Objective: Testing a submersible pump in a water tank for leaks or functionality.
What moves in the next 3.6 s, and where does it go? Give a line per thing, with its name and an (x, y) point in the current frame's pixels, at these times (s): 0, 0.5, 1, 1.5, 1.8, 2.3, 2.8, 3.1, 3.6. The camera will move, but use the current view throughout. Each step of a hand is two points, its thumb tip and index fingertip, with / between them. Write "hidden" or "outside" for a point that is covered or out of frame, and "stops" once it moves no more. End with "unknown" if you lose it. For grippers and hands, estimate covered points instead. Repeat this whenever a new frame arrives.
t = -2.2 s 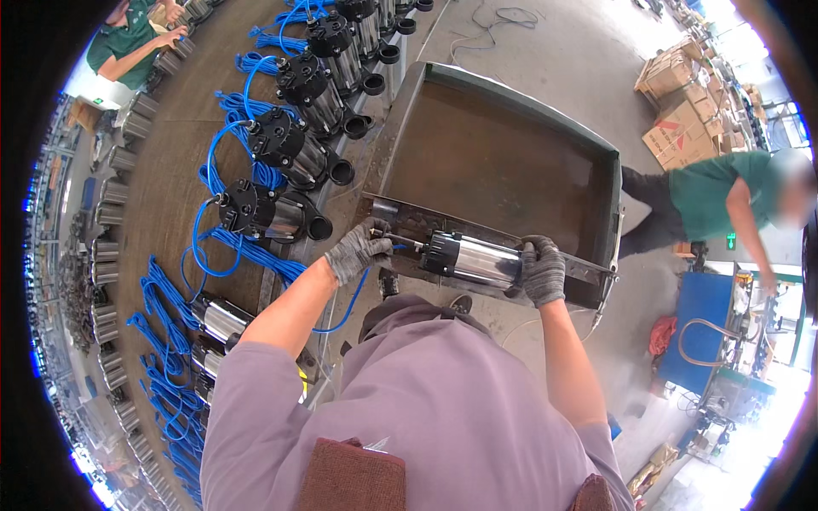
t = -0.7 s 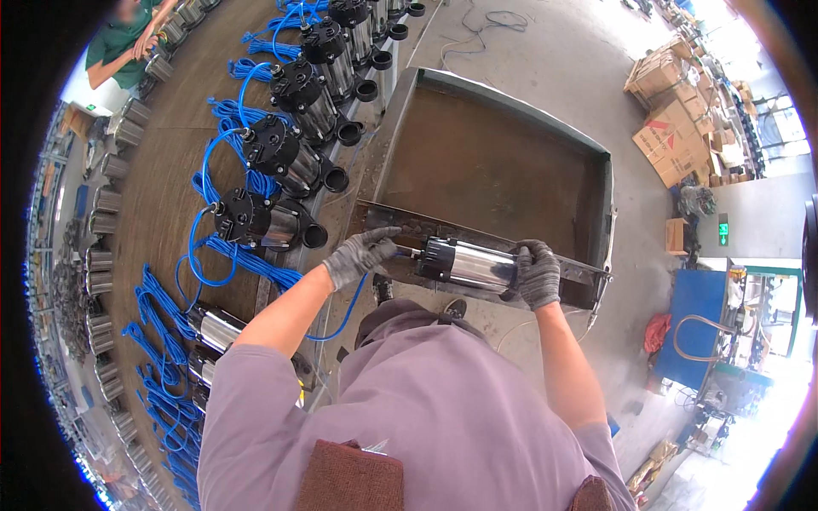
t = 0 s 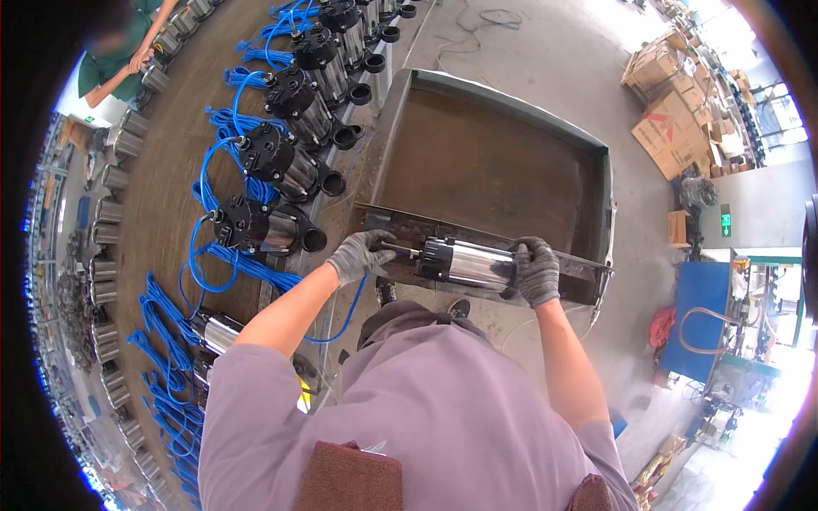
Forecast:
steel and black submersible pump: (473, 264) (470, 264) (459, 262) (454, 260) (445, 259) (481, 267) (481, 267) (467, 264) (470, 268)
metal air chuck with hose: (601, 291) (601, 291) (601, 291) (601, 291) (601, 291) (597, 294) (443, 286) (348, 275) (348, 268)
brass-tipped valve stem: (396, 248) (395, 249) (379, 245) (378, 242) (367, 241) (392, 243) stops
left hand: (391, 254)/(391, 237) (382, 260)/(381, 251) (368, 247)/(358, 238) (375, 249)/(371, 240) (348, 239)/(344, 217) (396, 255)/(387, 231) (434, 259)/(431, 253) (321, 222)/(335, 233) (358, 220)/(361, 238)
right hand: (521, 245)/(519, 245) (519, 246)/(517, 245) (515, 246)/(513, 244) (509, 243)/(509, 243) (586, 274)/(586, 272) (582, 303)/(577, 300) (440, 317)/(437, 290) (503, 252)/(506, 243) (505, 245)/(509, 244)

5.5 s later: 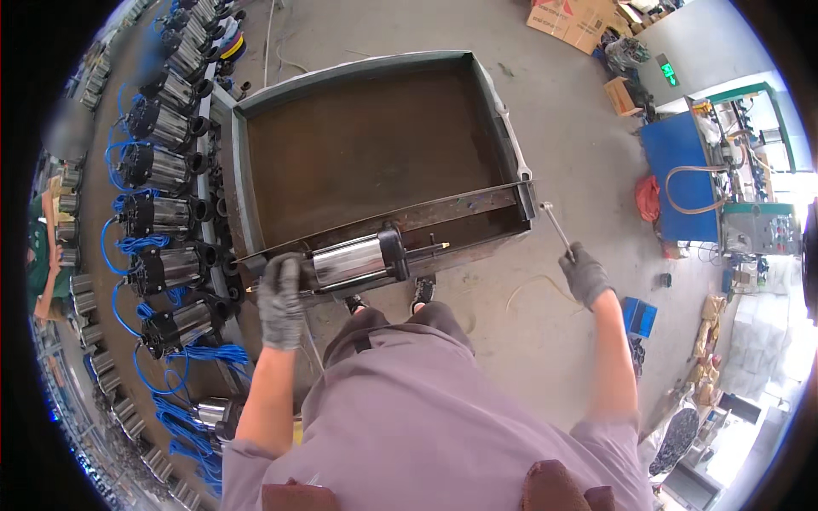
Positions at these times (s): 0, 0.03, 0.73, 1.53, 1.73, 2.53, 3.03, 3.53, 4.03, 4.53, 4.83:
steel and black submersible pump: (350, 261) (350, 261) (350, 261) (378, 167) (381, 163) (355, 179) stops
metal air chuck with hose: (561, 235) (555, 228) (528, 187) stops
left hand: (297, 264)/(306, 260) (280, 269)/(288, 266) (288, 350)/(282, 352) (257, 224)/(259, 226) (279, 214)/(283, 204) (277, 219)/(274, 223) (277, 222)/(271, 226) (272, 221)/(266, 226) stops
right hand: (555, 261)/(561, 260) (553, 254)/(559, 254) (448, 231)/(450, 208) (423, 149)/(422, 147) (403, 142)/(406, 137) (386, 163)/(382, 151) (484, 158)/(482, 154) (477, 156)/(481, 158) stops

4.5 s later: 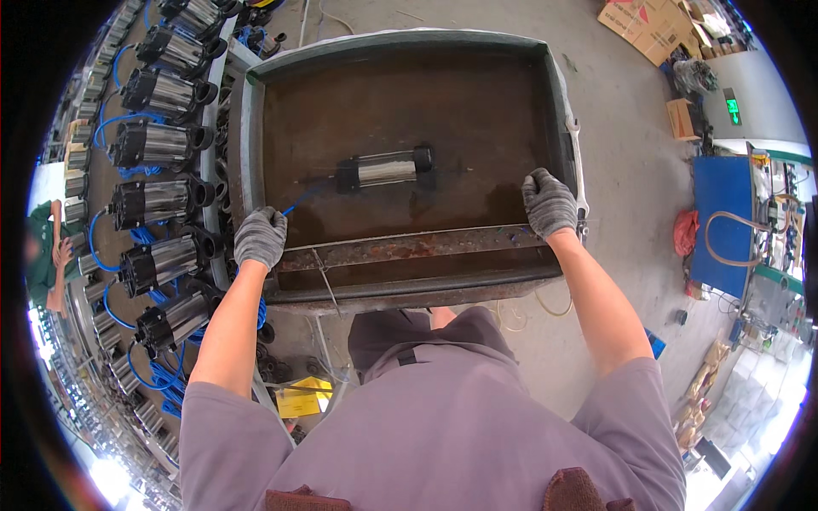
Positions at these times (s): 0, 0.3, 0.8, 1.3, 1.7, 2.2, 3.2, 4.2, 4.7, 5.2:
steel and black submersible pump: (385, 170) (385, 170) (385, 170) (384, 169) (384, 169) (384, 169) (393, 167) (408, 188) (404, 191) (400, 191)
left hand: (278, 213)/(272, 216) (278, 213)/(271, 217) (279, 214)/(272, 216) (279, 213)/(272, 216) (279, 214)/(273, 216) (280, 214)/(273, 217) (382, 152)/(378, 151) (387, 182)/(371, 179) (380, 187)/(364, 184) (378, 188)/(362, 184)

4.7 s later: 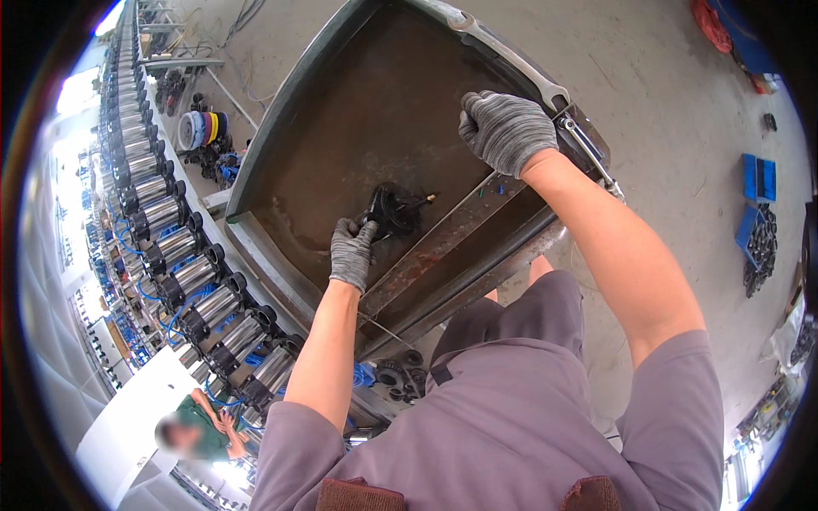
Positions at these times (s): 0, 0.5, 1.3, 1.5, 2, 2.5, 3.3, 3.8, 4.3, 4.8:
steel and black submersible pump: (392, 211) (387, 214) (312, 306) (330, 328) (395, 323) stops
brass-tipped valve stem: (329, 251) (329, 251) (329, 251) (329, 251) (329, 251) (374, 314) (375, 319) (372, 325) stops
brass-tipped valve stem: (422, 201) (422, 201) (407, 226) (434, 230) (480, 218) (492, 234) hidden hidden hidden hidden
left hand: (373, 221)/(359, 229) (371, 224)/(357, 232) (327, 313)/(303, 329) (367, 331)/(341, 344) (440, 313)/(418, 320) (364, 356)/(341, 341) (357, 355)/(347, 346) (346, 356)/(347, 341) (352, 353)/(344, 342) (351, 343)/(361, 344)
right hand: (470, 113)/(478, 113) (471, 113)/(478, 111) (381, 265)/(391, 250) (415, 268)/(428, 262) (466, 248)/(473, 246) (439, 263)/(437, 237) (394, 306)/(402, 290) stops

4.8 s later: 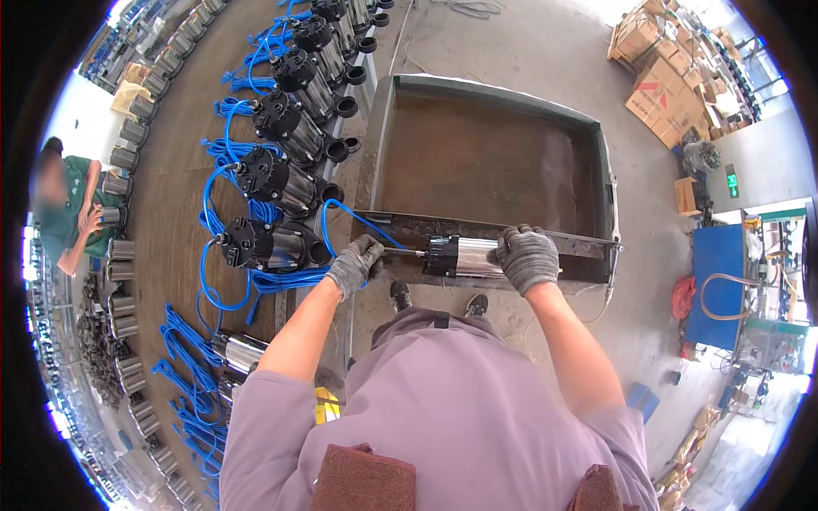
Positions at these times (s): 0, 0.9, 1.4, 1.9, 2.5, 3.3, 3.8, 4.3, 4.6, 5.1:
steel and black submersible pump: (478, 257) (483, 257) (473, 257) (477, 258) (473, 255) (472, 254) (475, 256) (471, 255) (470, 255) (462, 253)
brass-tipped valve stem: (399, 252) (375, 220) stops
brass-tipped valve stem: hidden (548, 270) (532, 269) (534, 268) (537, 267) (535, 264) (541, 267) (537, 269) (537, 266) (530, 261)
left hand: (383, 246)/(381, 255) (426, 260)/(422, 243) (443, 280)/(443, 257) (444, 279)/(442, 255) (440, 277)/(442, 255) (442, 282)/(443, 255) (438, 278)/(442, 251) (390, 274)/(377, 270) (300, 273)/(318, 278) (300, 264)/(317, 260)
right hand: (502, 247)/(510, 240) (563, 224)/(567, 226) (535, 248)/(524, 259) (536, 263)/(533, 274) (532, 271)/(535, 284) (533, 270)/(524, 253) (546, 254)/(534, 249) (536, 275)/(530, 266) (532, 265)/(527, 261) (514, 262)/(508, 262)

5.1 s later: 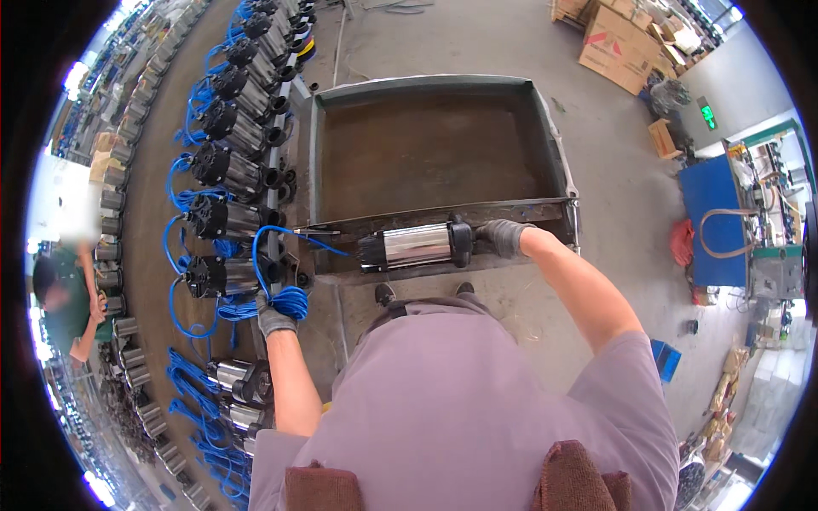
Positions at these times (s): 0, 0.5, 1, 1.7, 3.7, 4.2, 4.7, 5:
steel and black submersible pump: (415, 245) (417, 245) (409, 244) (430, 245) (489, 230) (428, 243) (490, 235) (477, 235)
bundled blue power cable: (268, 305) (192, 377) (148, 365) (116, 263) hidden (76, 249) (80, 294) (86, 285)
left hand: (264, 287)/(278, 281) (200, 350)/(200, 348) (135, 353)/(139, 332) (100, 245)/(110, 237) unknown
right hand: (470, 243)/(465, 244) (470, 240)/(467, 247) (472, 246)/(466, 243) (477, 243)/(470, 233) (517, 226)/(521, 216) (478, 227)/(485, 213) (509, 231)/(511, 227) (512, 237)/(509, 230)

